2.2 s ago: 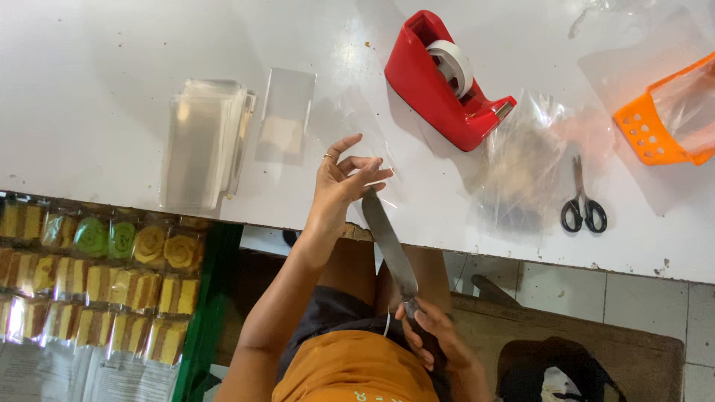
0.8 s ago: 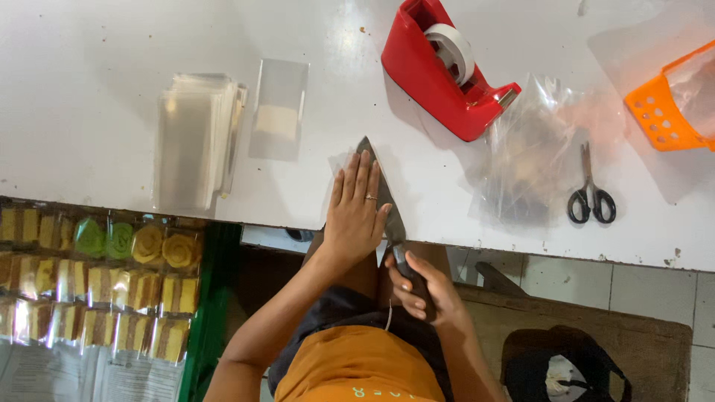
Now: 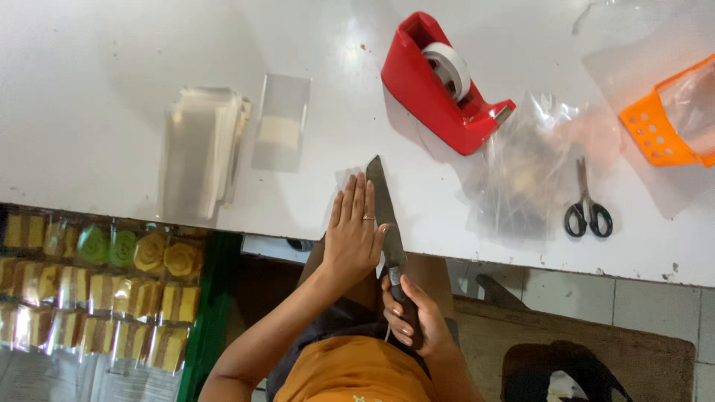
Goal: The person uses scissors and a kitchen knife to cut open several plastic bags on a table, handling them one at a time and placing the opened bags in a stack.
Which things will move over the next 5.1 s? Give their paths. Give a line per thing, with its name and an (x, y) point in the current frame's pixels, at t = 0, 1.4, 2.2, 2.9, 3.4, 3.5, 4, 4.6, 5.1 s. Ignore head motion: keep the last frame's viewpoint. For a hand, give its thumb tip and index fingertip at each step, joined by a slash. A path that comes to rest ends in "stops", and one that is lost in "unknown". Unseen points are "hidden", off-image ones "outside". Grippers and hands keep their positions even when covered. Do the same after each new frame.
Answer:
kitchen knife with black handle: (391, 241) (491, 259) (516, 272) (409, 263) (401, 279) (397, 275) (371, 275) (390, 272) (393, 268)
clear plastic bag: (363, 210) (426, 218) hidden hidden hidden hidden hidden hidden hidden
clear plastic bag: (281, 123) (281, 123) (281, 123) (292, 151) (317, 170) (349, 202) (354, 221) (349, 214) (347, 211)
left hand: (388, 223)/(372, 183) (414, 218)/(428, 212) (347, 133)/(348, 111) (324, 172)/(315, 151) (341, 193)/(336, 156) (356, 219)/(355, 183) (376, 228)/(359, 187) (381, 227)/(373, 189) (374, 218)/(364, 179)
right hand: (404, 278)/(384, 287) (493, 301)/(469, 302) (506, 316)/(481, 312) (413, 322)/(400, 316) (411, 329)/(399, 328) (408, 323)/(394, 323) (382, 295)/(365, 300) (400, 304)/(385, 310) (408, 303)/(394, 313)

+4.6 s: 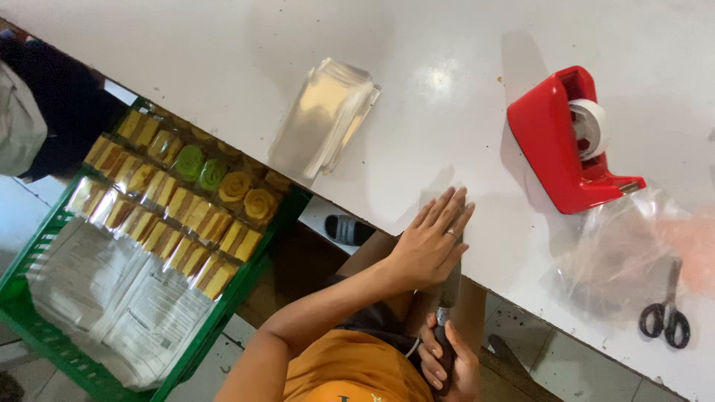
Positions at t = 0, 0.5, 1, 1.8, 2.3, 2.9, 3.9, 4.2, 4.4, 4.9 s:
kitchen knife with black handle: (449, 290) (451, 288) (454, 274) (463, 286) (458, 267) (498, 270) (445, 320) (451, 312) (441, 328) (463, 309)
clear plastic bag: (441, 221) (439, 217) (434, 215) (440, 220) (450, 219) (454, 224) (484, 166) (483, 171) (480, 168) (490, 194)
left hand: (465, 245)/(472, 207) (461, 234)/(466, 195) (463, 235)/(464, 194) (464, 238)/(467, 195) (468, 247)/(467, 198) (465, 268)/(479, 215) (474, 184)/(459, 150) (473, 194)/(460, 162) (471, 190)/(458, 159) (474, 223)/(469, 188)
right hand: (448, 324)/(431, 324) (455, 327)/(438, 330) (458, 308)/(441, 313) (468, 325)/(450, 330) (462, 305)/(445, 307) (494, 312)/(478, 315) (445, 373)/(429, 369) (449, 362)/(433, 361) (447, 377)/(430, 372) (462, 356)/(444, 353)

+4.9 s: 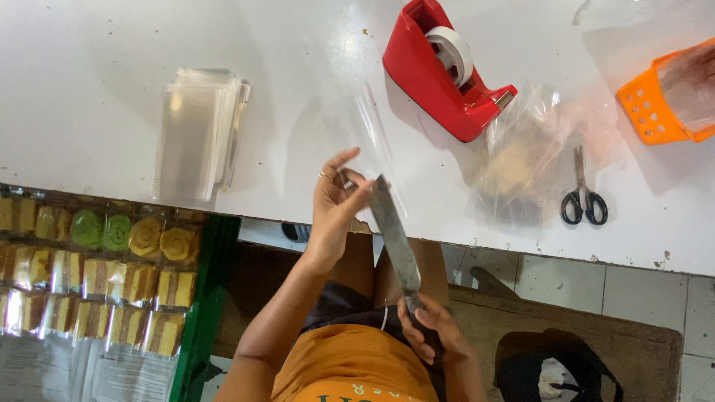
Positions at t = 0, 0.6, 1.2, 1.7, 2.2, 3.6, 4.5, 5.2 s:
kitchen knife with black handle: (404, 266) (406, 263) (420, 259) (424, 237) (525, 263) (363, 190) (359, 175) (359, 175)
clear plastic bag: (364, 154) (365, 187) (369, 189) (364, 203) (497, 207) hidden hidden hidden
bundle of clear plastic bags: hidden hidden hidden hidden hidden (192, 130) (300, 146) (355, 186)
left hand: (371, 186)/(357, 153) (389, 198)/(371, 160) (385, 200)/(378, 161) (391, 231)/(380, 166) (478, 189)/(487, 177) (196, 153)/(154, 136) (291, 162)/(290, 157) (336, 176)/(332, 149)
right hand: (414, 310)/(401, 314) (413, 302)/(395, 307) (435, 300)/(421, 309) (443, 266)/(428, 276) (499, 299)/(477, 300) (397, 222)/(405, 205) (388, 188)/(412, 142) (359, 176)/(374, 141)

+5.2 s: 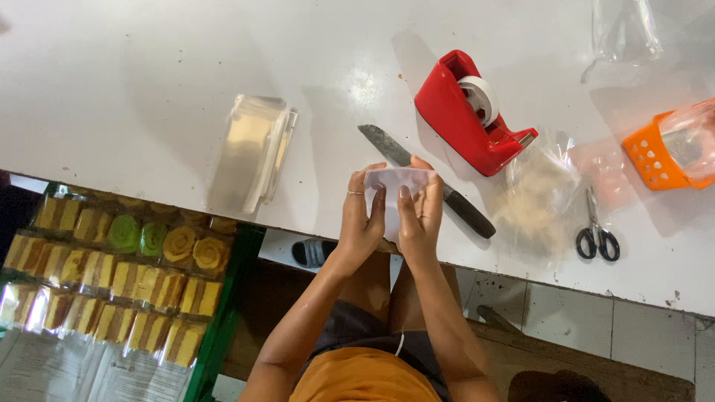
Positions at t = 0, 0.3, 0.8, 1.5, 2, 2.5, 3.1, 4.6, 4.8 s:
bundle of clear plastic bags: (397, 199) (392, 204) (399, 207) (400, 211) (406, 210) (409, 214) (417, 222) (389, 216) (389, 209)
left hand: (378, 190)/(379, 164) (386, 202)/(384, 191) (385, 210)/(377, 177) (388, 219)/(371, 178) (398, 222)/(375, 179) (406, 233)/(382, 187) (399, 214)/(406, 188) (419, 261)/(396, 229) (409, 208)/(400, 165)
right hand: (404, 189)/(417, 160) (418, 194)/(427, 195) (419, 185)/(435, 169) (408, 210)/(417, 195) (407, 210)/(408, 209) (412, 210)/(417, 212) (431, 209)/(442, 178) (446, 227)/(442, 232) (428, 234)/(424, 241)

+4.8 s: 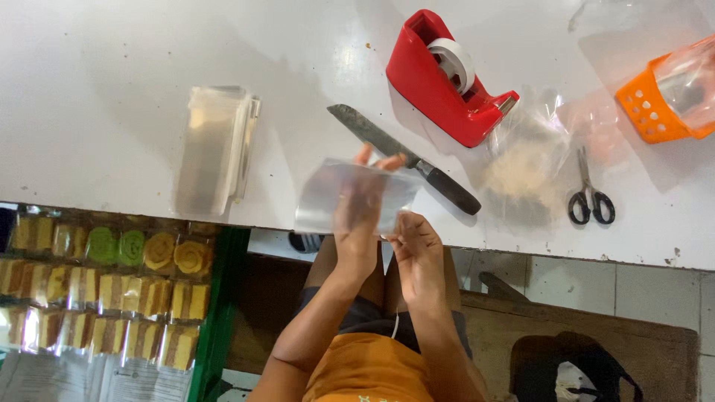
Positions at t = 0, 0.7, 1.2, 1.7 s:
bundle of clear plastic bags: (357, 199) (404, 205) (398, 204) (398, 200)
left hand: (372, 199)/(360, 151) (399, 192)/(421, 168) (392, 203)/(410, 180) (391, 195)/(408, 182)
right hand: (405, 218)/(401, 226) (417, 221)/(419, 200) (407, 204)/(406, 178) (407, 203)/(412, 174)

